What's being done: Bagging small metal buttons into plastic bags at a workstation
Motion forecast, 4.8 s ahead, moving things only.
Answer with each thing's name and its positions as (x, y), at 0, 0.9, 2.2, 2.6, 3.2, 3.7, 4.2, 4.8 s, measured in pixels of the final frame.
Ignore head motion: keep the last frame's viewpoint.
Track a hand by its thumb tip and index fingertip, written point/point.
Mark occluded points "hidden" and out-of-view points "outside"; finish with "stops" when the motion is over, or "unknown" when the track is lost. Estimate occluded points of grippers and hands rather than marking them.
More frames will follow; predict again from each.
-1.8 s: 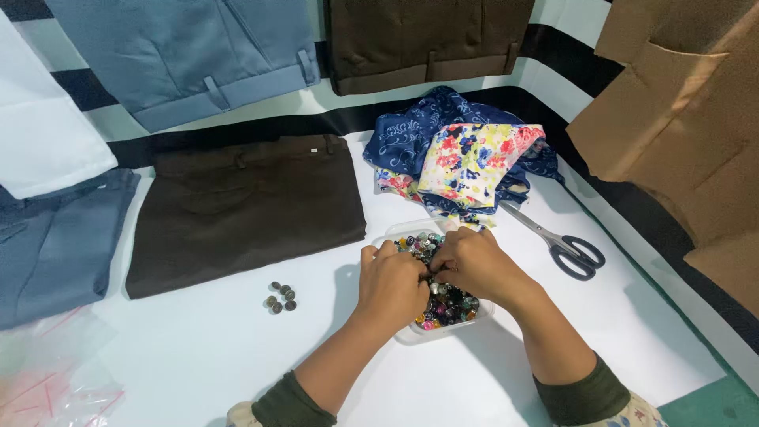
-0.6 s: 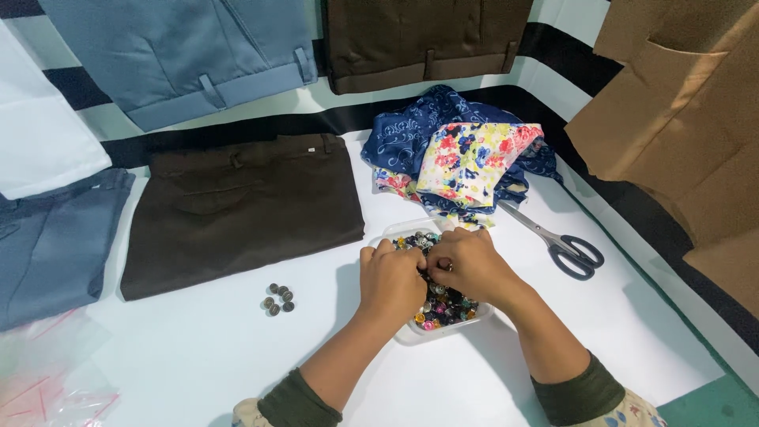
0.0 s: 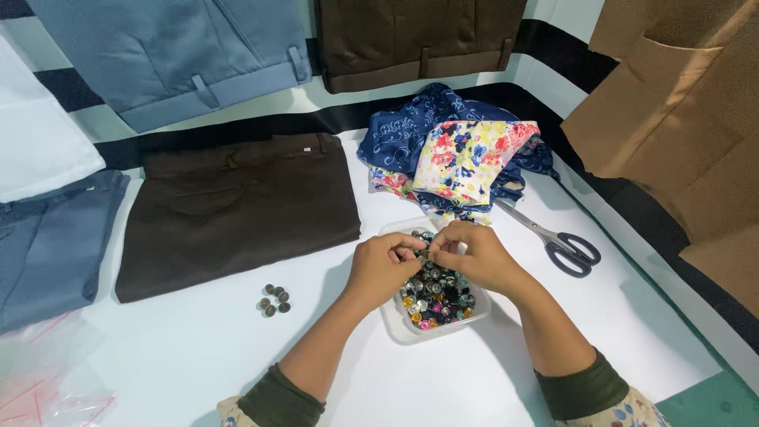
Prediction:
small clear zip bag: hidden hidden hidden hidden hidden hidden (51, 425) (79, 371)
dark round metal button: hidden (371, 263) (268, 309) (266, 310) hidden hidden (271, 318) (271, 318)
left hand: (412, 267)/(421, 251) (365, 267)/(369, 238) (265, 319)/(266, 305) (260, 321)/(267, 306) (261, 319)/(266, 296) (79, 354)/(81, 329) outside/(48, 417) (57, 379)/(33, 334)
right hand: (431, 260)/(432, 257) (408, 245)/(410, 243) (299, 311)/(294, 312) (301, 305)/(291, 300) (295, 299)/(283, 288) (143, 378)/(109, 369) (81, 407)/(68, 396) (81, 370)/(68, 343)

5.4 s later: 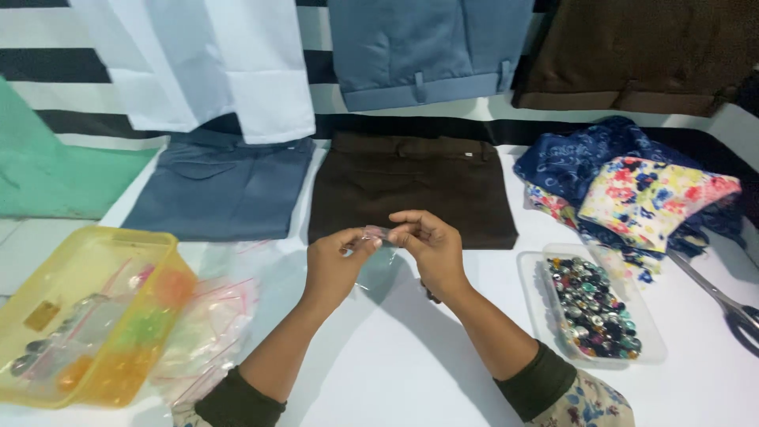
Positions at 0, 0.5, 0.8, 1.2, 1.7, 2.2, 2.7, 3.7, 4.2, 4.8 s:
small clear zip bag: (375, 255) (384, 266) (383, 263) (390, 270) stops
dark round metal button: (423, 282) (423, 282) (423, 282) (423, 282) (423, 282) (423, 282) (423, 282) (420, 264) (419, 255) hidden
left hand: (383, 244)/(377, 235) (386, 262)/(379, 262) (375, 266)/(370, 271) (396, 287)/(387, 275) (404, 280)/(400, 251) (405, 276)/(399, 249) (406, 275)/(397, 244) (407, 275)/(395, 244) (408, 275)/(396, 245) (410, 282)/(401, 251)
right hand: (385, 235)/(390, 216) (395, 261)/(394, 247) (393, 261)/(394, 253) (400, 271)/(395, 264) (402, 270)/(400, 259) (428, 272)/(422, 265) (428, 259)/(428, 255) (420, 281)/(423, 277) (425, 258)/(424, 253) (411, 257)/(412, 253)

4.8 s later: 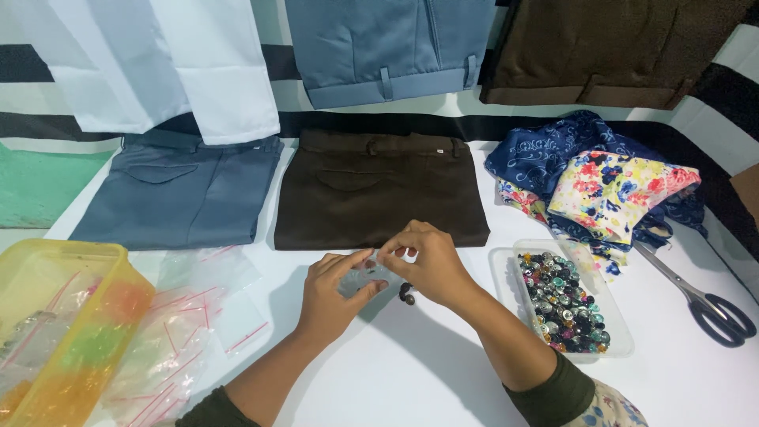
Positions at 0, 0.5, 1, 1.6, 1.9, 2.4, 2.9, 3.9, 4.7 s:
dark round metal button: hidden (408, 275) (398, 248) hidden hidden hidden hidden hidden hidden
dark round metal button: (412, 281) (412, 281) (412, 281) (412, 281) (412, 281) (409, 272) (378, 265) hidden hidden
right hand: (383, 260)/(384, 255) (413, 268)/(410, 266) (404, 247)/(402, 244) (386, 255)/(386, 252) (415, 270)/(412, 271) (417, 265)/(416, 270) (386, 263)/(385, 258) (405, 274)/(403, 276) (406, 269)/(401, 267)

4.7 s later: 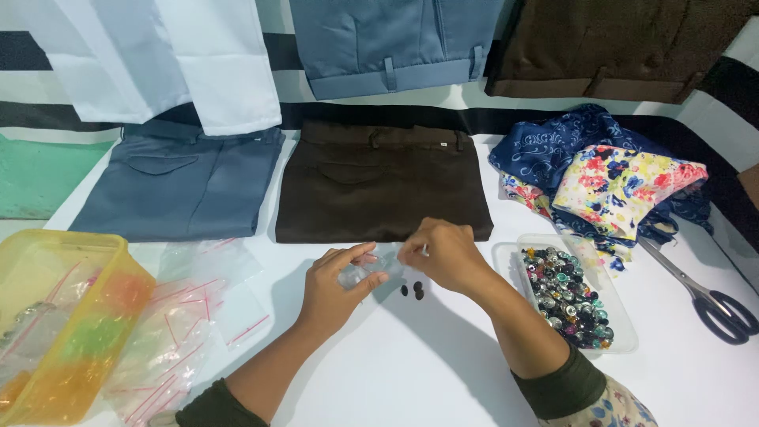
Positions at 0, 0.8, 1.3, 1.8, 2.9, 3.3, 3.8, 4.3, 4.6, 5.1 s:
small clear zip bag: (359, 269) (359, 269) (362, 270) (360, 270) (362, 268) (366, 268) (366, 271) (369, 276) (376, 280) (381, 262)
dark round metal button: (404, 291) (394, 245) (374, 259) hidden hidden hidden hidden hidden hidden hidden
dark round metal button: (417, 286) (417, 286) (417, 286) (417, 286) (397, 248) hidden hidden hidden hidden hidden
dark round metal button: (419, 294) (419, 294) (419, 294) (419, 294) (419, 294) (423, 297) (404, 249) hidden hidden hidden
left hand: (386, 276)/(375, 245) (385, 276)/(375, 246) (386, 279)/(374, 249) (386, 276)/(377, 247) (382, 271)/(373, 238) (375, 266)/(369, 230) (374, 270)/(369, 229) (367, 267)/(371, 230) (363, 263)/(371, 229) (391, 287)/(380, 246)
right hand: (408, 262)/(403, 261) (399, 250)/(402, 244) (385, 259)/(385, 253) (420, 281)/(415, 277) (408, 249)/(399, 247) (428, 298)/(421, 293) (413, 252)/(408, 246) (408, 262)/(382, 265) (386, 264)/(380, 263) (392, 251)/(385, 238)

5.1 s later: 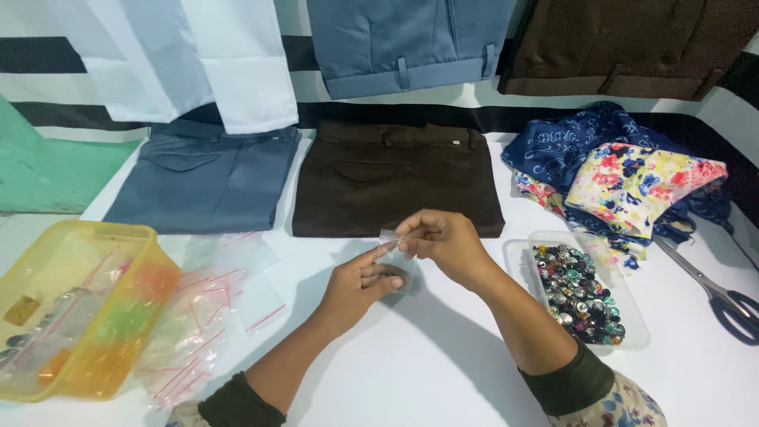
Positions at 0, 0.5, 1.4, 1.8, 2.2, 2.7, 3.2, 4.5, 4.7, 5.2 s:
small clear zip bag: (393, 259) (337, 303) (7, 314) (53, 322) (56, 312) hidden hidden hidden hidden hidden
left hand: (402, 283)/(392, 243) (348, 314)/(338, 301) outside (18, 341)/(28, 336) (31, 331)/(29, 334) (136, 296)/(156, 293) (462, 298)/(468, 294) (538, 265)/(543, 267) (546, 271)/(547, 265) (546, 266)/(544, 268)
right hand: (403, 248)/(397, 235) (336, 292)/(332, 288) (56, 293)/(31, 304) (87, 319)/(99, 315) (96, 308)/(106, 313) (281, 288)/(267, 296) (544, 270)/(530, 259) (571, 268)/(561, 261) (569, 270)/(561, 260) (561, 273)/(561, 265)

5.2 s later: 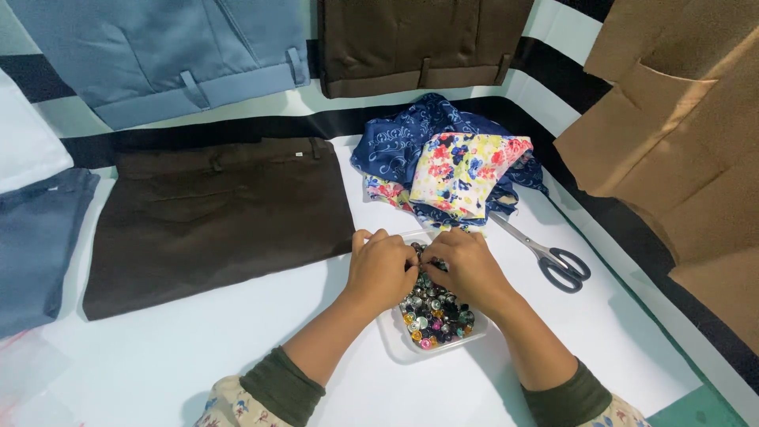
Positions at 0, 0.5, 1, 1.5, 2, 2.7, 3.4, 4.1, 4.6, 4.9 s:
shiny silver button: hidden hidden hidden (416, 253) (391, 277) (251, 295) (254, 303) (247, 308) stops
left hand: (412, 267)/(411, 269) (407, 263)/(406, 265) (411, 255)/(418, 253) (404, 254)/(414, 246) (387, 280)/(391, 279) (243, 304)/(247, 300) (240, 311)/(247, 305) (340, 279)/(342, 263) (411, 262)/(401, 267) (410, 264)/(399, 265)
right hand: (427, 271)/(425, 264) (431, 269)/(423, 259) (426, 268)/(424, 262) (417, 265)/(419, 257) (413, 273)/(417, 269) (264, 330)/(257, 334) (263, 301)/(266, 305) (378, 224)/(376, 210) (424, 242)/(429, 242) (424, 250)/(427, 248)

